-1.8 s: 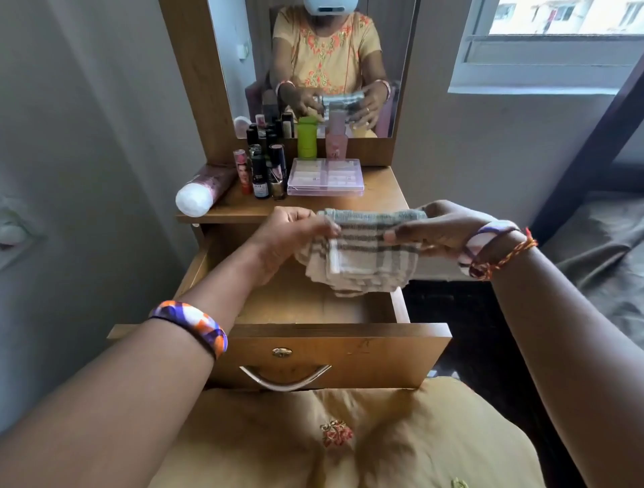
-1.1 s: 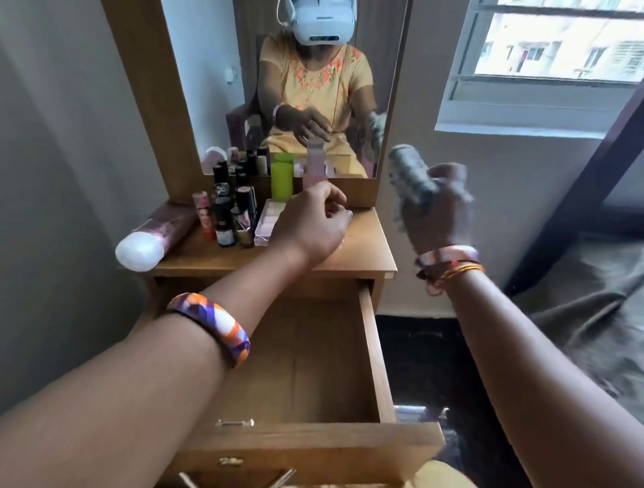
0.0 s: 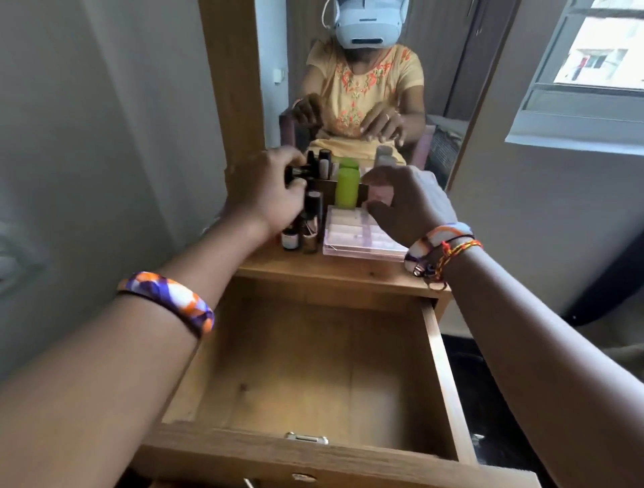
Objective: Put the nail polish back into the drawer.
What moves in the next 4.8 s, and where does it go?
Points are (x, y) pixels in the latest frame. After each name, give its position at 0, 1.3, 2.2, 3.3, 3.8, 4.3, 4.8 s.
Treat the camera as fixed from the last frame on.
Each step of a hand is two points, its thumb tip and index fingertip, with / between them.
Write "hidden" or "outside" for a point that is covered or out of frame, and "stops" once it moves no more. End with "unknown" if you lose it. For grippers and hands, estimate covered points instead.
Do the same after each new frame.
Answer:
black bottle with white label: (291, 235) (287, 230) (277, 178) (255, 197) (268, 218) (257, 237) (256, 241)
left hand: (304, 173)/(306, 154) (293, 213)/(297, 200) (267, 157)/(276, 149) (251, 178)/(267, 161) (270, 200)/(280, 188) (262, 220)/(266, 210) (262, 226)/(260, 211)
right hand: (372, 200)/(359, 176) (328, 214)/(299, 201) (307, 176)/(295, 160) (305, 231)/(296, 201) (316, 219)/(299, 203) (314, 230)/(298, 214) (318, 238)/(293, 209)

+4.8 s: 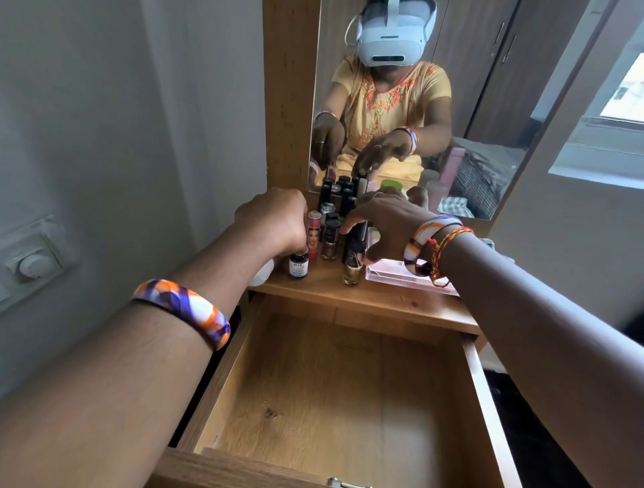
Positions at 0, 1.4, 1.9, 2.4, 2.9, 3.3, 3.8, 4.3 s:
round gold nail polish with black cap: (353, 264) (371, 252) (379, 250) (348, 348) (285, 372) (278, 371) (271, 375) (272, 374)
round rose nail polish with black cap: (330, 239) (335, 242) (351, 239) (313, 344) (259, 361) (258, 372) stops
left hand: (305, 246)/(303, 230) (342, 223)/(347, 207) (358, 222)/(362, 202) (328, 322)/(324, 315) (268, 365)/(270, 342) (257, 360)/(272, 341) (252, 362)/(270, 341) (305, 287)/(320, 279)
right hand: (360, 262)/(335, 229) (375, 248)/(375, 230) (381, 243)/(387, 229) (351, 343)/(339, 325) (286, 371)/(279, 349) (280, 367)/(272, 345) (273, 374)/(267, 349) (306, 328)/(297, 307)

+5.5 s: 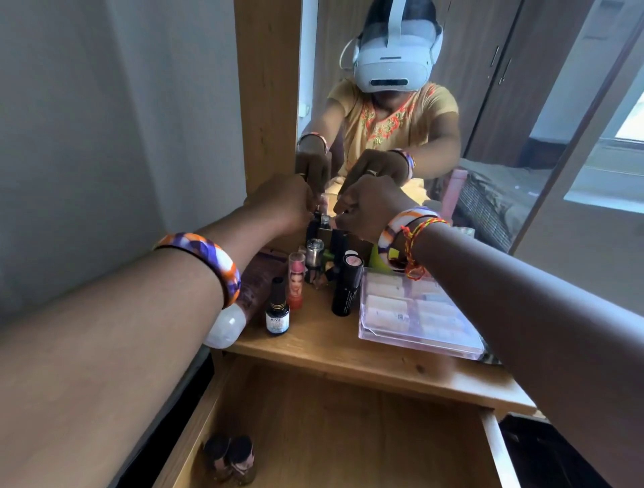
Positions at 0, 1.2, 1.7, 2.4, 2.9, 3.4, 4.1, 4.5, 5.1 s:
square beige nail polish: (314, 231) (299, 223) (304, 185) (293, 436) (274, 436) (275, 430) (268, 398) hidden hidden
yellow nail polish with black cap: hidden (337, 243) (353, 207) outside (316, 474) (311, 479) (311, 461) (290, 411) (287, 410)
green nail polish with black cap: hidden (329, 231) (341, 190) (329, 442) (307, 436) (303, 439) (307, 427) (303, 391) hidden
left hand: (307, 212)/(313, 209) (307, 189)/(305, 181) (314, 123)/(308, 112) (304, 403)/(308, 388) (282, 402)/(282, 381) (275, 413)/(275, 375) (250, 376)/(259, 361) (250, 380)/(253, 366) (259, 382)/(258, 378)
right hand: (331, 215)/(336, 213) (341, 186)/(338, 179) (361, 137)/(362, 118) (342, 397)/(343, 368) (319, 401)/(320, 384) (299, 406)/(310, 397) (312, 484)/(309, 427) (283, 432)/(295, 383) (284, 427)/(300, 376)

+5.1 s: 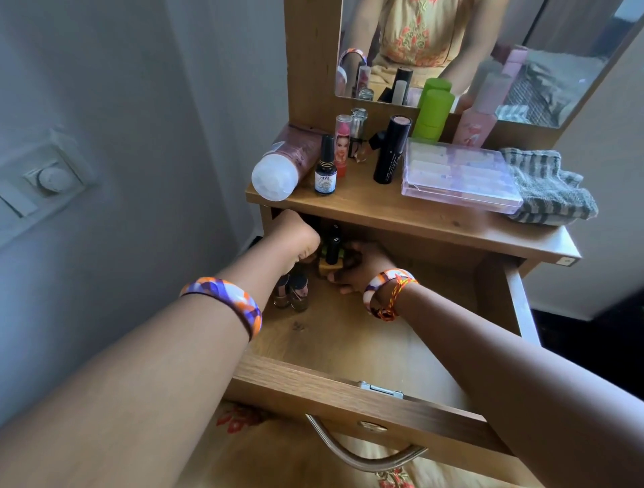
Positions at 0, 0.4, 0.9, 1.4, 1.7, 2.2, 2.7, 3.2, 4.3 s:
yellow nail polish with black cap: (331, 263) (330, 249) (331, 249) (329, 251) (331, 252) (332, 254) (331, 252) (333, 247) (332, 245)
left hand: (307, 241)/(306, 235) (312, 243)/(313, 239) (310, 244)/(314, 242) (311, 241)/(314, 243) (312, 230)/(306, 232) (312, 219)/(305, 225) (300, 224)/(300, 227) (309, 241)/(303, 236) (303, 246)/(302, 238)
right hand: (328, 278)/(339, 245) (322, 261)/(336, 240) (335, 267)/(345, 247) (341, 234)/(346, 234) (335, 229)/(340, 228) (340, 234)/(344, 226) (325, 265)/(330, 247) (326, 260)/(341, 245) (327, 260)/(341, 242)

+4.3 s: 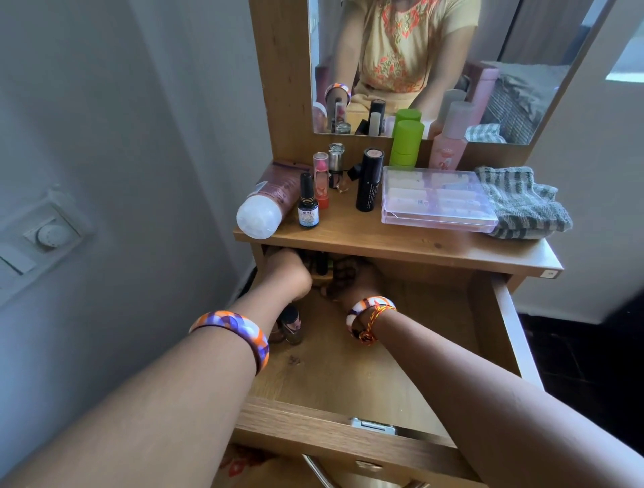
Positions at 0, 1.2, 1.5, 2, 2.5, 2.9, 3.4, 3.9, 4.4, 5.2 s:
dark nail polish with white cap: hidden (380, 111) (379, 124) (378, 145) (401, 94) (356, 204) (309, 284) (297, 290) (294, 291) (299, 275)
left hand: (294, 277)/(294, 269) (345, 153)/(358, 112) (354, 176)/(359, 134) (374, 175)/(365, 138) (387, 121)/(373, 75) (362, 212)/(369, 176) (315, 287)/(314, 270) (279, 271)/(280, 275) (270, 273)/(253, 259) (266, 273)/(252, 257)
right hand: (321, 289)/(333, 269) (409, 145)/(393, 123) (386, 150)/(359, 134) (389, 140)/(376, 131) (412, 62)/(419, 56) (342, 177)/(358, 171) (311, 302)/(312, 287) (308, 300)/(308, 291) (310, 312)/(303, 309) (309, 314)/(298, 293)

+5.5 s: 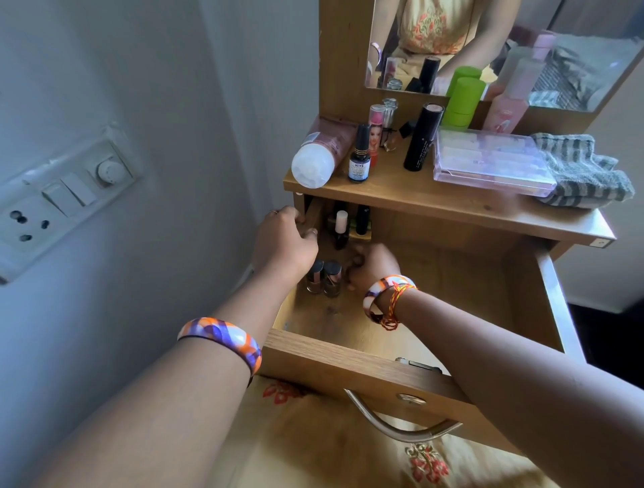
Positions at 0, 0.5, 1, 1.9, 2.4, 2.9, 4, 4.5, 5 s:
yellow nail polish with black cap: (361, 229) (361, 229) (357, 233) (347, 233) (347, 232) (349, 240) stops
dark nail polish with white cap: (341, 230) (328, 225) stops
left hand: (312, 224)/(297, 210) (312, 223)/(300, 214) (312, 224)/(300, 215) (311, 223)/(298, 212) (310, 224)/(297, 210) (308, 231)/(299, 217) (308, 243)/(298, 230) (360, 161)/(347, 169) (393, 98)/(399, 96)
right hand: (349, 269)/(346, 251) (342, 267)/(336, 230) (358, 263)/(358, 250) (352, 255)/(360, 236) (353, 250)/(359, 236) (383, 276)/(391, 276) (386, 284)/(379, 280) (399, 240)/(392, 243) (412, 90)/(415, 68)

